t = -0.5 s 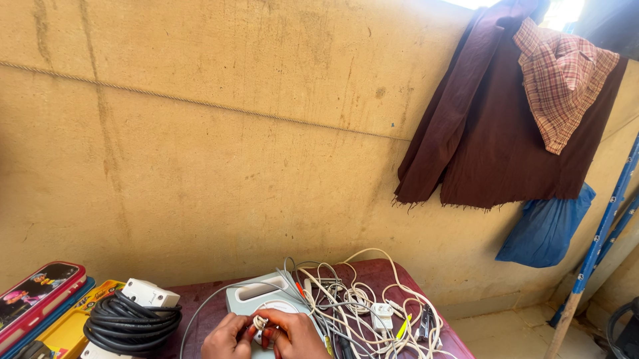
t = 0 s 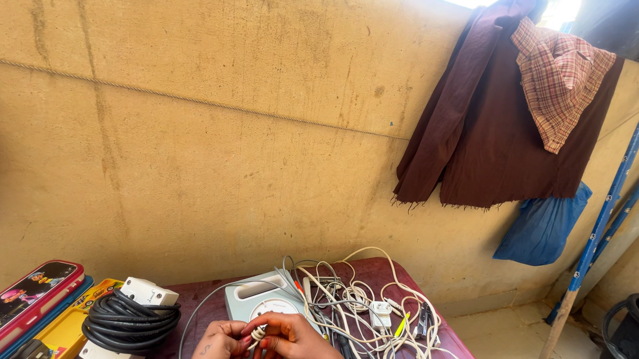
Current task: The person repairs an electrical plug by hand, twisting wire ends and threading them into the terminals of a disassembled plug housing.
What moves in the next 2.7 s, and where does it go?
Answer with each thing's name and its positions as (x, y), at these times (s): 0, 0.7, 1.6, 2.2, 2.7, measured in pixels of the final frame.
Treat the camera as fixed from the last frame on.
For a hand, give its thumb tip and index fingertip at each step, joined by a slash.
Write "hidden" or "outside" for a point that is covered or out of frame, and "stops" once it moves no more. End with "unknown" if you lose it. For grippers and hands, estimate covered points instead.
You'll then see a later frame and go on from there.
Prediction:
small white cord bundle: (259, 333) (269, 313) (265, 321) (266, 318) (260, 313)
left hand: (247, 341)/(257, 336) (252, 338)/(260, 314) (266, 335)/(251, 329) (252, 326)/(254, 321) (246, 314)/(248, 318)
right hand: (269, 345)/(248, 332) (268, 320)/(260, 310) (270, 330)/(258, 317) (268, 328)/(258, 314) (266, 326)/(255, 300)

